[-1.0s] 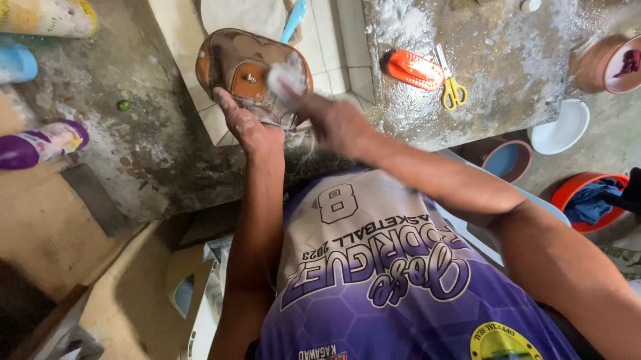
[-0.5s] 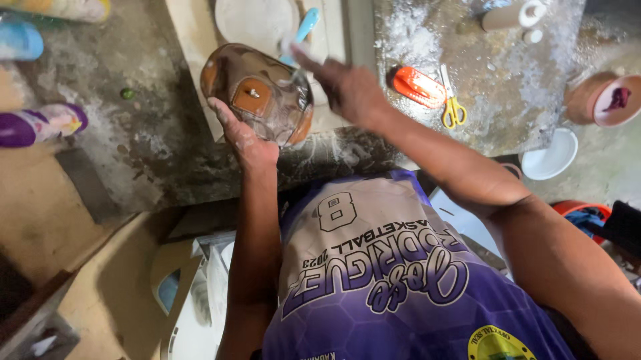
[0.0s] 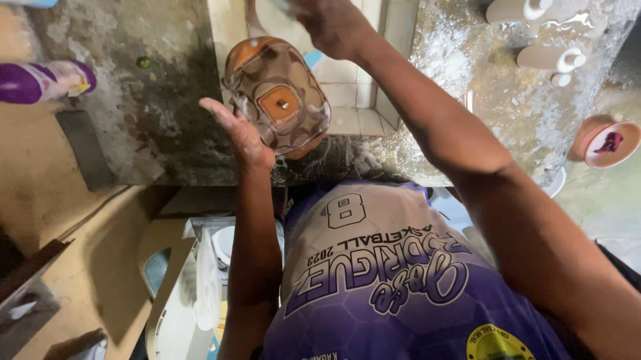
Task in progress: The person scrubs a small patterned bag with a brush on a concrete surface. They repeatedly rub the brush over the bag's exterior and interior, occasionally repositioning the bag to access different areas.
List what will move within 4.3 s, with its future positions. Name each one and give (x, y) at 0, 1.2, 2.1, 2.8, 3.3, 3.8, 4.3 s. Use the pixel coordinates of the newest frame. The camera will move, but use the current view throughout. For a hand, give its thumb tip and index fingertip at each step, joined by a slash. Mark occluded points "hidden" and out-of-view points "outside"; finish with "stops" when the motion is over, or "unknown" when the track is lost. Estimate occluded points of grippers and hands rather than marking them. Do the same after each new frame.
small brown patterned bag: (277, 97) (276, 98) (255, 78) (262, 88) (263, 88) (298, 105) (286, 83)
white scrub brush with green bristles: (283, 5) hidden (301, 86) (278, 12) (334, 75) (280, 73) (338, 113)
left hand: (211, 113)/(216, 101) (208, 111)/(221, 82) (233, 80)/(243, 62) (229, 105)/(245, 82) (231, 99)/(252, 75) (223, 100)/(287, 78) (217, 105)/(257, 62)

